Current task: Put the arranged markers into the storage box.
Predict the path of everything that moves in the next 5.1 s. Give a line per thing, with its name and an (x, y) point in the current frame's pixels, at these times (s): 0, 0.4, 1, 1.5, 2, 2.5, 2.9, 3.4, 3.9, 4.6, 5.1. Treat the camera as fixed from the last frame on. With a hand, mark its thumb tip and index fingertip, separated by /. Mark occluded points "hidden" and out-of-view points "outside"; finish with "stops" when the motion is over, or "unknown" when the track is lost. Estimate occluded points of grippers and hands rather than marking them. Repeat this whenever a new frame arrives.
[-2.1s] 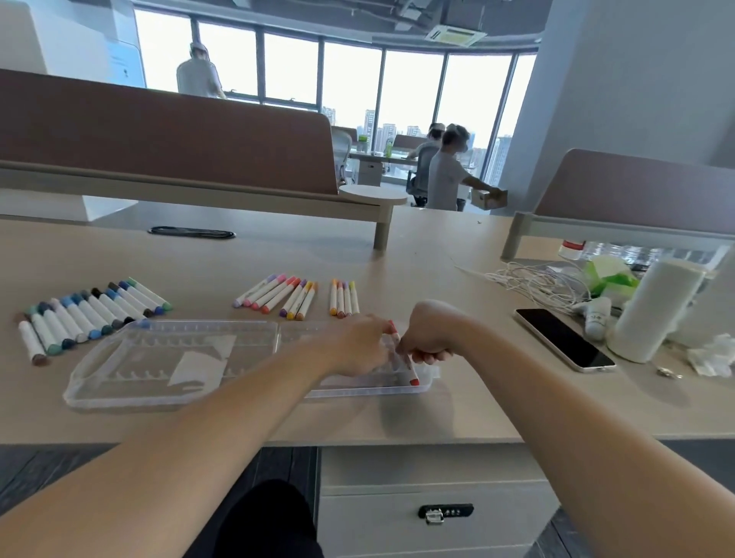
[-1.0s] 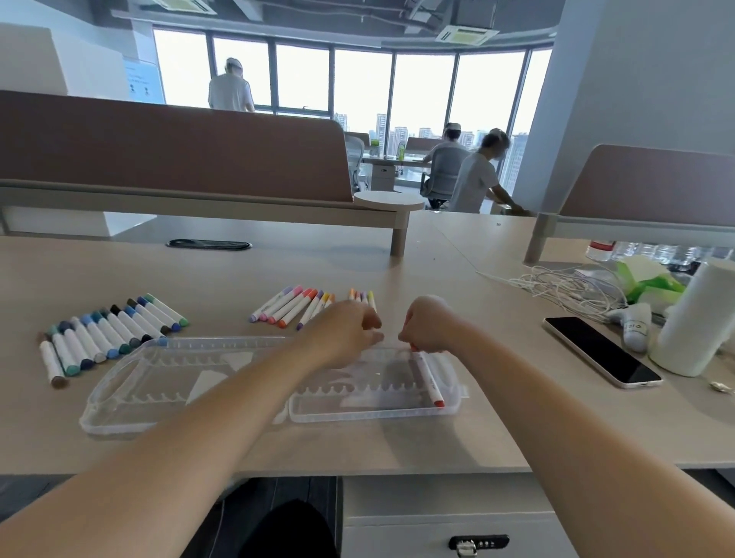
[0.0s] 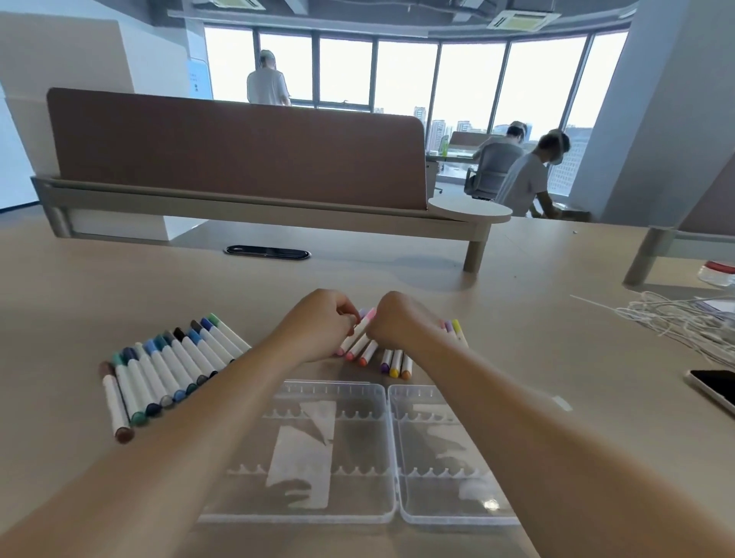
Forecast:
red-orange-capped marker: (372, 347) (373, 350) (528, 418) (552, 449) (544, 448) (539, 453) stops
reddish-brown-capped marker: (475, 363) (475, 363) (475, 363) (475, 363) (475, 363) (475, 363) (457, 357) (469, 355) (575, 478) (556, 468) (541, 457)
left hand: (350, 312)/(361, 319) (339, 313)/(348, 322) (495, 395)/(488, 379) (576, 462)/(553, 422) (585, 487)/(553, 425) (452, 340)/(457, 345) (424, 331)/(431, 334) (440, 340)/(447, 348) (518, 425)/(530, 420) (559, 476)/(539, 435) (531, 417)/(513, 391)
right hand: (381, 328)/(386, 335) (358, 339)/(369, 348) (533, 415)/(557, 439) (564, 445)/(610, 474) (559, 451)/(603, 468) (479, 356)/(487, 367) (461, 338)/(466, 341) (465, 346)/(474, 362) (552, 444)/(584, 467) (539, 443)/(576, 464) (529, 414)/(561, 434)

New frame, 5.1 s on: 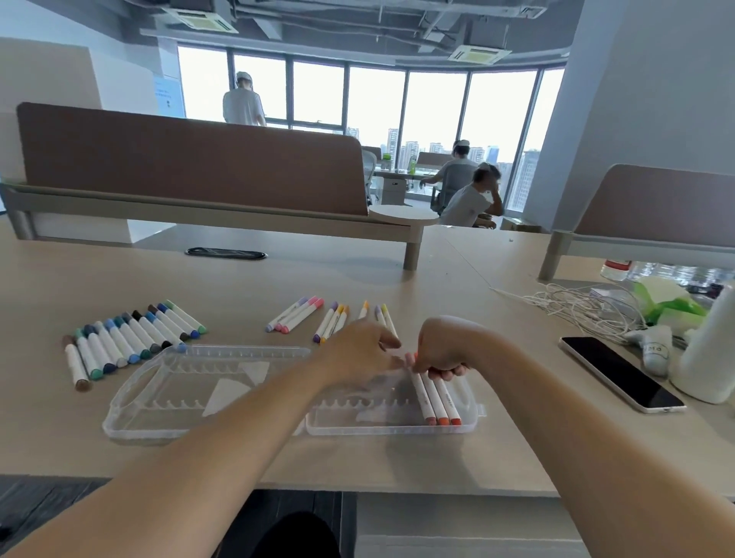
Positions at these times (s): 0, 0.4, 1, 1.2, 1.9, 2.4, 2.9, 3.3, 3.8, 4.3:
coral-pink-capped marker: (302, 316) (304, 321) (306, 328) (313, 320) (413, 388) stops
light-pink-capped marker: (296, 313) (296, 313) (296, 313) (296, 313) (296, 313) (296, 313) (296, 313) (296, 313) (300, 320) (388, 348)
left hand: (411, 357)/(406, 344) (318, 308)/(326, 316) (268, 298)/(279, 303) (278, 298)/(286, 303) (397, 367)/(407, 370) (421, 399)/(420, 381) (334, 327)/(333, 335) (263, 295)/(272, 301) (262, 302)/(269, 307) (365, 345)/(366, 349)
right hand: (420, 363)/(436, 371) (346, 321)/(348, 323) (300, 317)/(306, 326) (312, 314)/(309, 329) (410, 387)/(431, 397) (416, 386)/(433, 392) (362, 333)/(368, 348) (303, 308)/(301, 316) (300, 314)/(302, 323) (391, 353)/(402, 368)

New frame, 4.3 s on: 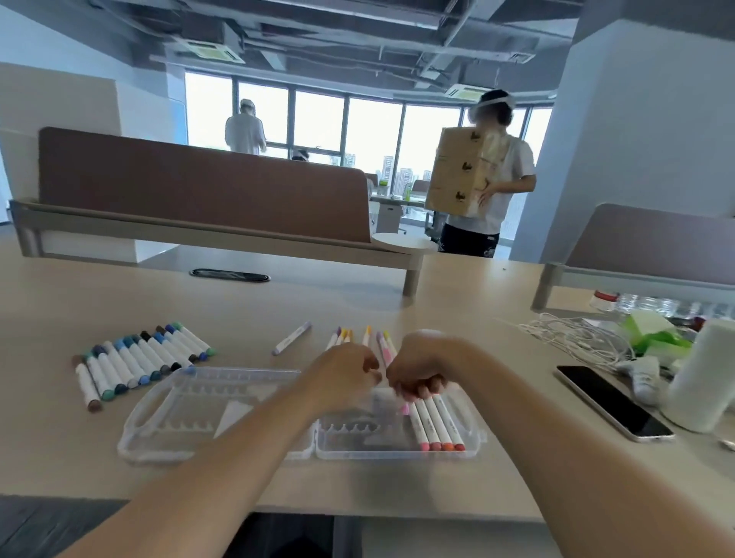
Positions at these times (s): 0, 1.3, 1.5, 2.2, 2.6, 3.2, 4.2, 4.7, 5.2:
light-pink-capped marker: (397, 375) (405, 416) (407, 423) stops
dark-purple-capped marker: (334, 338) (334, 338) (334, 338) (323, 351) (352, 339) (397, 415) (396, 416) stops
left hand: (377, 372)/(376, 376) (398, 403)/(399, 387) (342, 355)/(343, 362) (299, 331)/(309, 339) (319, 347)/(313, 364) (382, 411)/(398, 406) (394, 403)/(397, 391) (288, 319)/(299, 325) (276, 326)/(285, 332)
right hand: (401, 380)/(413, 395) (404, 397)/(418, 398) (375, 368)/(388, 380) (328, 339)/(332, 346) (360, 340)/(364, 351) (398, 401)/(423, 420) (396, 396)/(418, 403) (311, 336)/(315, 349) (302, 345)/(303, 352)

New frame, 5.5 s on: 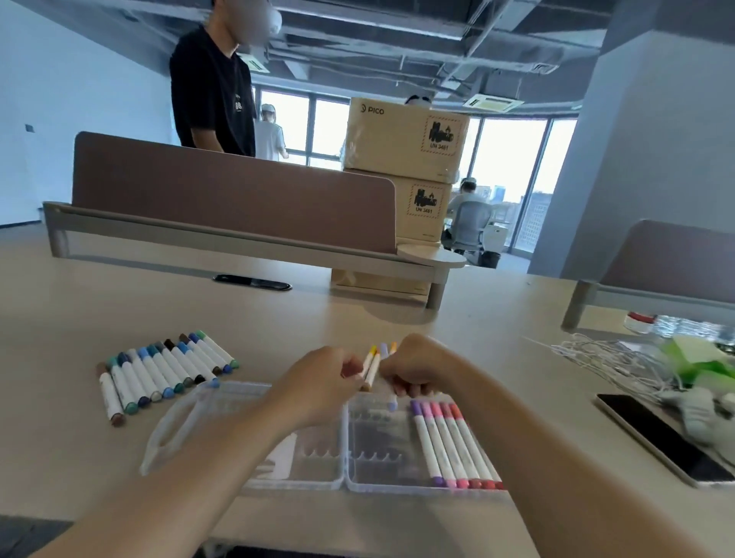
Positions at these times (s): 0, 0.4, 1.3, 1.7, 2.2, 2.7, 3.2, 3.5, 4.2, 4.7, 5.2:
periwinkle-capped marker: (388, 377) (419, 434) (420, 443) (418, 450) stops
lavender-capped marker: (416, 370) (416, 370) (416, 370) (416, 370) (417, 384) (412, 420) (408, 439) (410, 440) (408, 447) stops
ochre-capped marker: (372, 370) (372, 370) (372, 370) hidden hidden hidden hidden hidden (375, 374) (385, 376) (397, 441)
left hand: (364, 372)/(365, 372) (413, 432)/(426, 426) (438, 466)/(427, 440) (415, 383)/(416, 377) (395, 357)/(396, 350) (382, 414)/(395, 391) (417, 448)/(417, 450) (425, 467)/(417, 445) (357, 345)/(366, 348) (347, 362)/(357, 366) (378, 425)/(408, 430)
right hand: (394, 375)/(403, 393) (424, 429)/(450, 445) (424, 438)/(455, 451) (434, 388)/(446, 390) (419, 388)/(424, 374) (430, 421)/(438, 439) (415, 433)/(442, 457) (418, 441)/(440, 450) (383, 366)/(389, 376) (386, 374)/(390, 388) (408, 442)/(426, 469)

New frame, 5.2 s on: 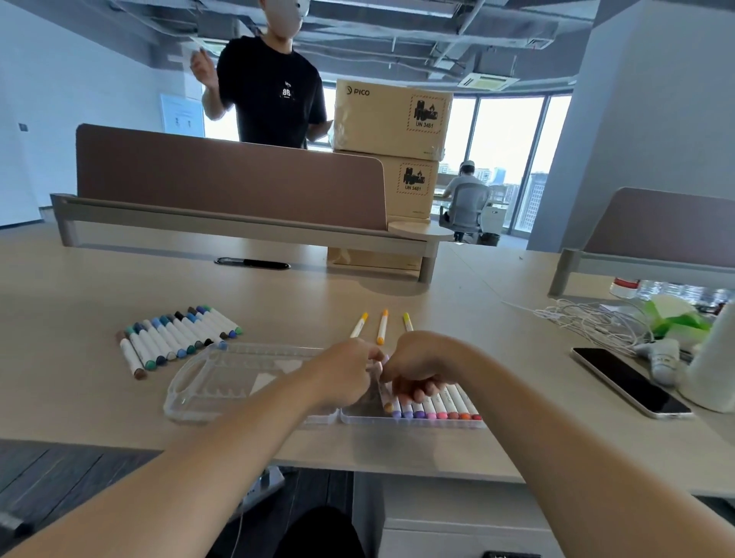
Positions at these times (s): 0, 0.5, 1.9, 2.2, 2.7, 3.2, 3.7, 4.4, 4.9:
orange-capped marker: (382, 327) (382, 327) (385, 336) (378, 338) (372, 388) (371, 388) (371, 395) stops
golden-yellow-capped marker: (359, 327) (359, 327) (359, 327) (359, 327) (359, 327) (359, 327) (359, 327) (363, 327) (361, 383)
left hand: (363, 370)/(390, 374) (398, 392)/(391, 385) (353, 312)/(368, 319) (349, 325)/(362, 328) (363, 379)/(374, 373) (376, 397)/(379, 388) (341, 327)/(348, 324) (339, 323)/(347, 323) (350, 372)/(364, 371)
right hand: (390, 383)/(404, 402) (384, 369)/(408, 383) (384, 334)/(390, 338) (385, 338)/(391, 347) (378, 371)/(395, 389) (376, 379)/(391, 387) (362, 339)/(368, 343) (364, 328)/(367, 342) (364, 373)/(384, 389)

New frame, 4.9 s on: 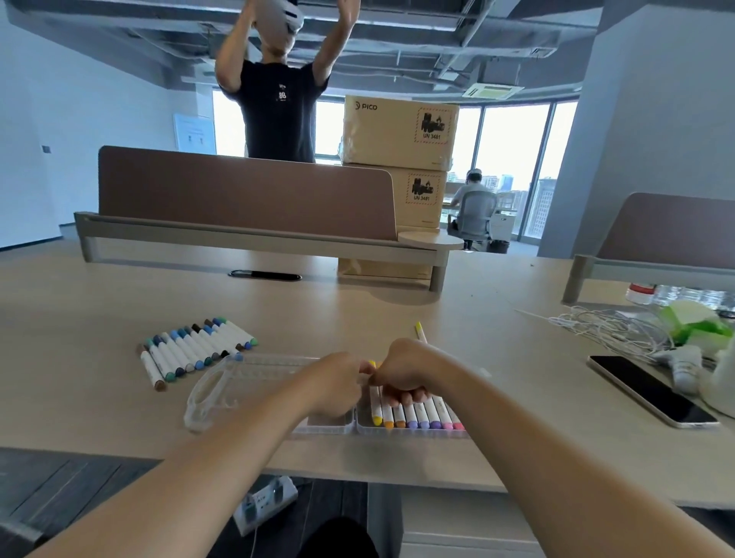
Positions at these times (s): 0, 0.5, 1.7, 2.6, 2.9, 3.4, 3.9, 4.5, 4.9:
lemon-yellow-capped marker: (420, 333) (420, 333) (380, 351) (362, 395) (351, 395) (355, 406) hidden hidden hidden
left hand: (364, 382)/(378, 381) (381, 406)/(374, 393) (364, 352)/(369, 351) (374, 403)/(361, 384) (365, 402)/(352, 383) (272, 342)/(278, 340) (187, 313)/(203, 322) (158, 322)/(177, 327) (158, 324)/(178, 325)
right hand: (378, 383)/(399, 399) (380, 390)/(400, 395) (387, 354)/(393, 368) (368, 392)/(383, 402) (350, 391)/(364, 394) (301, 357)/(311, 360) (234, 338)/(241, 340) (206, 339)/(219, 339) (202, 334)/(220, 332)

